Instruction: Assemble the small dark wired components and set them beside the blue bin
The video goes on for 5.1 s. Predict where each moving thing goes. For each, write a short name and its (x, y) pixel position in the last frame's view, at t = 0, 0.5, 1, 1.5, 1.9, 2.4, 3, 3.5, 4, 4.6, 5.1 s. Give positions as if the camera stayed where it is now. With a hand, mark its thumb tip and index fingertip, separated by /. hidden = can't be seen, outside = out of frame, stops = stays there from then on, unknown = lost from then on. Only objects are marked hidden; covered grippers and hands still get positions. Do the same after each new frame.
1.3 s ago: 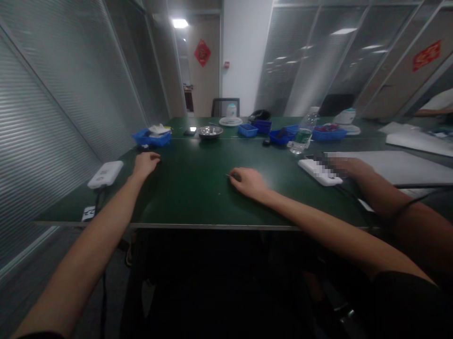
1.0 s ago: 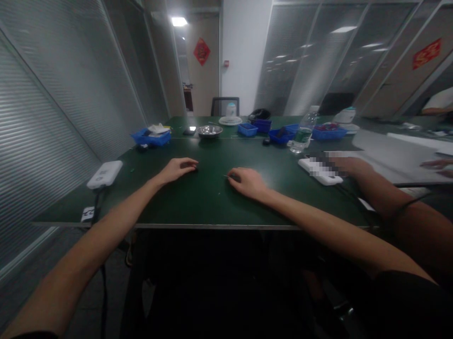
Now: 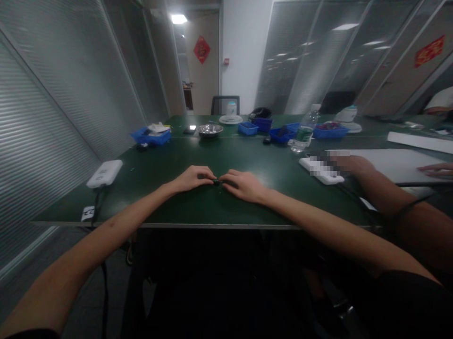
small dark-handled screwdriver: (226, 183) (225, 181) (224, 176) (233, 174) stops
small black plastic housing: (216, 182) (216, 183) (217, 182) (215, 182) (215, 178) (158, 161) (153, 160) (153, 160) (152, 158) (154, 161) (190, 169)
left hand: (213, 184)/(216, 181) (213, 183)/(217, 180) (215, 186)/(221, 178) (213, 184)/(217, 181) (213, 181)/(219, 178) (160, 162)/(162, 159) (151, 163)/(154, 158) (153, 160)/(154, 159) (155, 160)/(153, 157) (158, 160)/(155, 159) (190, 170)/(191, 166)
right hand: (225, 187)/(219, 181) (224, 186)/(219, 181) (223, 182)/(221, 177) (232, 176)/(232, 174) (232, 176)/(232, 174) stops

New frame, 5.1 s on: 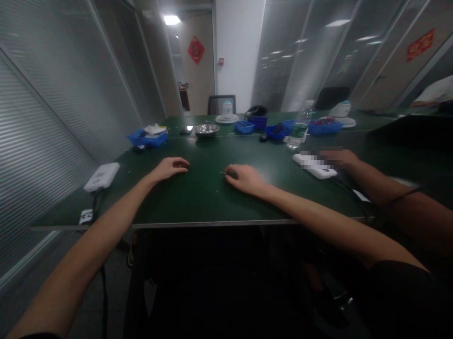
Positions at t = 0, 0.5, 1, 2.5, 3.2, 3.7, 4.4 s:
small dark-handled screwdriver: (229, 173) (222, 180) (222, 181) (221, 181) (225, 174) stops
small black plastic housing: (187, 169) (204, 178) (205, 180) (207, 181) (208, 181) (196, 171) (151, 161)
left hand: (187, 171)/(189, 166) (200, 179)/(202, 176) (201, 179)/(204, 177) (203, 182)/(206, 180) (204, 183)/(207, 180) (196, 173)/(200, 170) (152, 164)/(152, 162)
right hand: (227, 177)/(226, 174) (224, 185)/(216, 178) (223, 187)/(216, 180) (222, 186)/(214, 180) (225, 178)/(221, 172) stops

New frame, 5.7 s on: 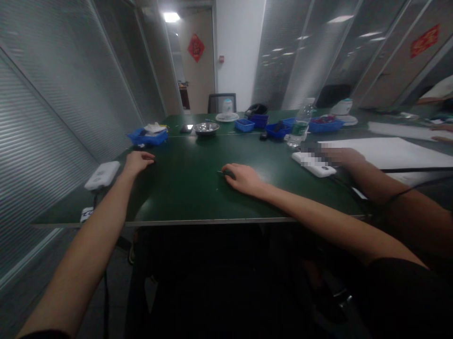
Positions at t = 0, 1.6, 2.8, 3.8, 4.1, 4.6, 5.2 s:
small black plastic housing: (152, 161) hidden (207, 178) (207, 179) (179, 163) (147, 160) (146, 158)

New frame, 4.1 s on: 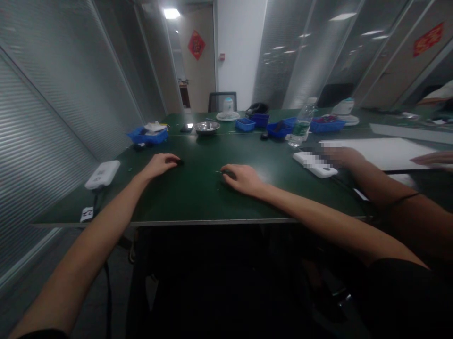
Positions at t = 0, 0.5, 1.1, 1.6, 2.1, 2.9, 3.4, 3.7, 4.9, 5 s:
small black plastic housing: (180, 163) (148, 159) (147, 157) (146, 158) (146, 159) (158, 159) (210, 174) (210, 176) (213, 174) (206, 169)
left hand: (177, 166)/(180, 161) (146, 162)/(145, 157) (144, 156)/(142, 155) (148, 158)/(147, 156) (148, 158)/(144, 156) (160, 159)/(159, 157) (207, 174)/(211, 172) (208, 175)/(212, 173) (210, 175)/(214, 172) (204, 171)/(207, 168)

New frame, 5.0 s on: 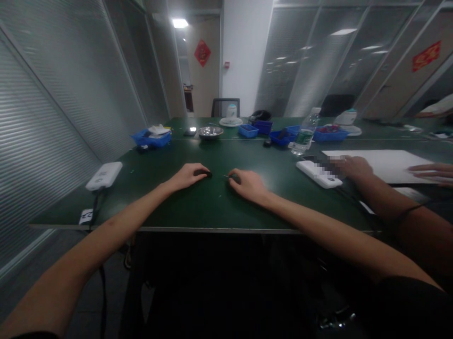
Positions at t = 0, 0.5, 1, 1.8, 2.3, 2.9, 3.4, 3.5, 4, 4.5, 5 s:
small dark-handled screwdriver: (234, 177) (234, 177) (234, 178) (230, 179) (227, 183) (226, 183) (227, 178) (230, 177) stops
small black plastic housing: (209, 174) (153, 160) (151, 159) (191, 168) (212, 181) (213, 182) (214, 183) (214, 182) (216, 202) (157, 162) (151, 163)
tiny green circuit board: hidden hidden hidden hidden (212, 178) (214, 180) (210, 196) (210, 196) hidden hidden hidden
left hand: (206, 176)/(210, 173) (151, 162)/(153, 159) (150, 162)/(154, 158) (188, 168)/(192, 163) (209, 181)/(215, 175) (210, 182)/(215, 177) (212, 185)/(218, 175) (211, 185)/(217, 177) (211, 203)/(218, 200) (157, 164)/(159, 161) (144, 166)/(146, 164)
right hand: (231, 180)/(230, 177) (230, 180)/(230, 177) (230, 181)/(230, 178) (228, 183)/(226, 178) (226, 187)/(221, 181) (225, 188)/(220, 182) (226, 182)/(223, 178) (227, 182)/(225, 177) stops

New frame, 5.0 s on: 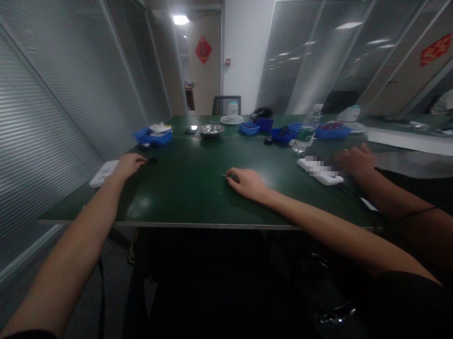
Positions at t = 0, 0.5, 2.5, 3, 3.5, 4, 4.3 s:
small black plastic housing: (152, 161) (152, 161) hidden (154, 162) (153, 160) (204, 176) (214, 180)
left hand: (146, 164)/(147, 162) (146, 155)/(145, 152) unknown

